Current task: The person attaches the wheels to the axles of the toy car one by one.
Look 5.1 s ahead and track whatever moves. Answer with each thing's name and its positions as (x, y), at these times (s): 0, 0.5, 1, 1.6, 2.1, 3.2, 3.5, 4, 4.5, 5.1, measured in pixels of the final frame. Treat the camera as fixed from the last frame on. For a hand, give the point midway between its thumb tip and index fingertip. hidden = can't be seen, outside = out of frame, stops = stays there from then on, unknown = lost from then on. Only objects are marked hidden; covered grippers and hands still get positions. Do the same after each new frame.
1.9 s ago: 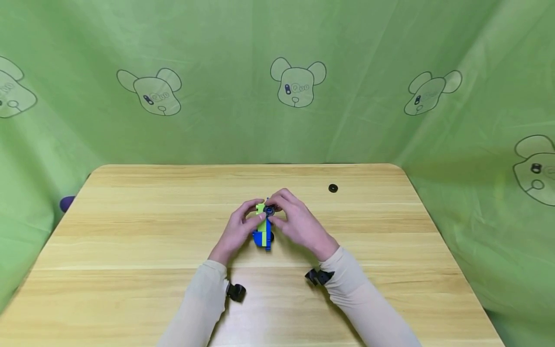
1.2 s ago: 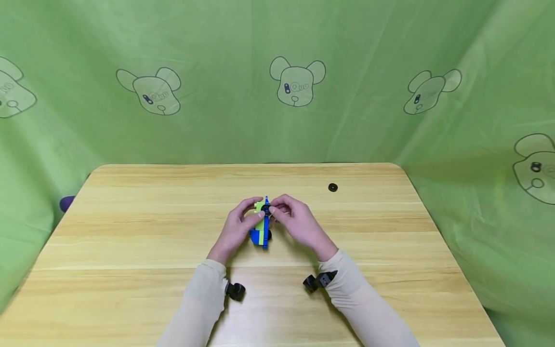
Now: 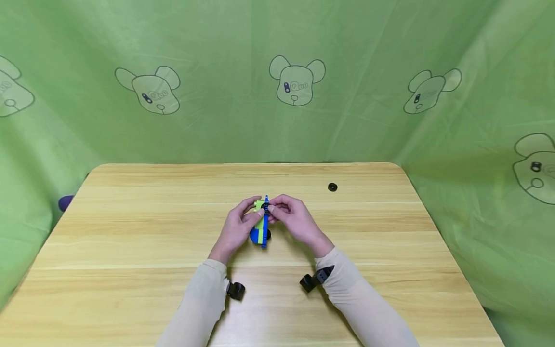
left hand: (276, 203) (277, 204) (275, 209) (275, 208) (272, 207) (267, 207) stops
right hand: (281, 207) (283, 205) (286, 199) (284, 200) (299, 200) (347, 185) (344, 185) (343, 186) stops

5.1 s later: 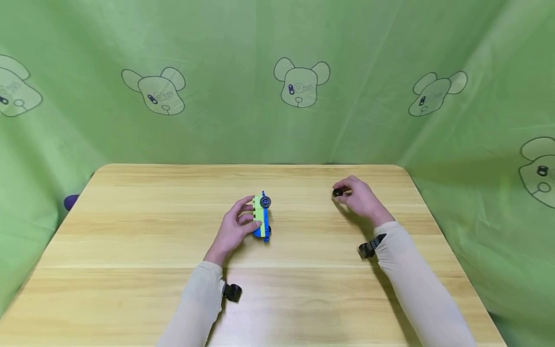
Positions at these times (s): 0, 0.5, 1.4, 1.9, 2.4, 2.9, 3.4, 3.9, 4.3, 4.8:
black toy wheel: (337, 193) (331, 195) (311, 202) (307, 207) (303, 209) (297, 213) (291, 218) (285, 223) (278, 225) (274, 228)
right hand: (347, 192) (342, 195) (324, 203) (319, 207) (315, 209) (309, 213) (303, 219) (297, 223) (289, 226) (285, 229)

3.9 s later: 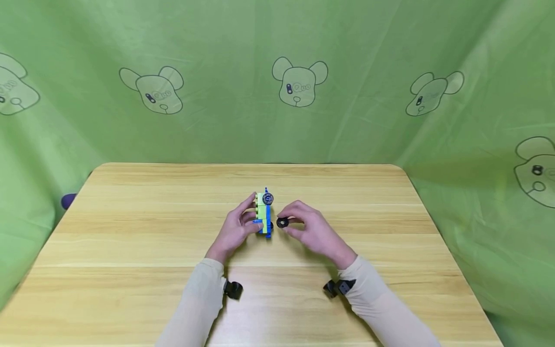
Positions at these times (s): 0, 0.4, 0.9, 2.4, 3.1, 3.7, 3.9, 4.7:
black toy wheel: (283, 222) (276, 224) (272, 227) (268, 226) (268, 225) (268, 225) (269, 225) (268, 230)
right hand: (295, 222) (287, 225) (283, 228) (284, 220) (284, 221) (284, 222) (284, 222) (287, 215)

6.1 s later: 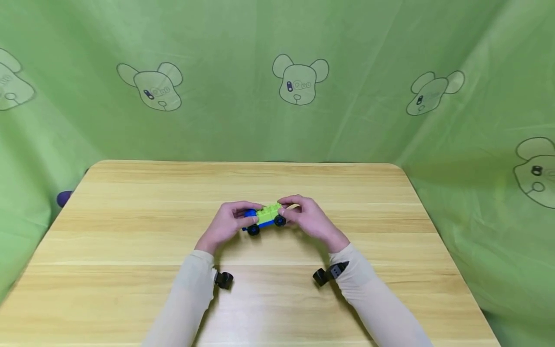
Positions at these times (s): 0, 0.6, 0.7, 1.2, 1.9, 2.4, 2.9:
blue and green toy car: (264, 216) (266, 210) (267, 207) (269, 202) (268, 196) (268, 187) (268, 184)
black toy wheel: (280, 221) (279, 219) (279, 217) (281, 212) (281, 205) (280, 195) (278, 193)
black toy wheel: (253, 229) (252, 221) (253, 218) (256, 212) (254, 206) (255, 196) (256, 194)
left hand: (275, 213) (267, 204) (265, 203) (266, 199) (266, 192) (267, 184) (268, 183)
right hand: (293, 206) (296, 206) (297, 205) (299, 200) (297, 193) (296, 185) (296, 183)

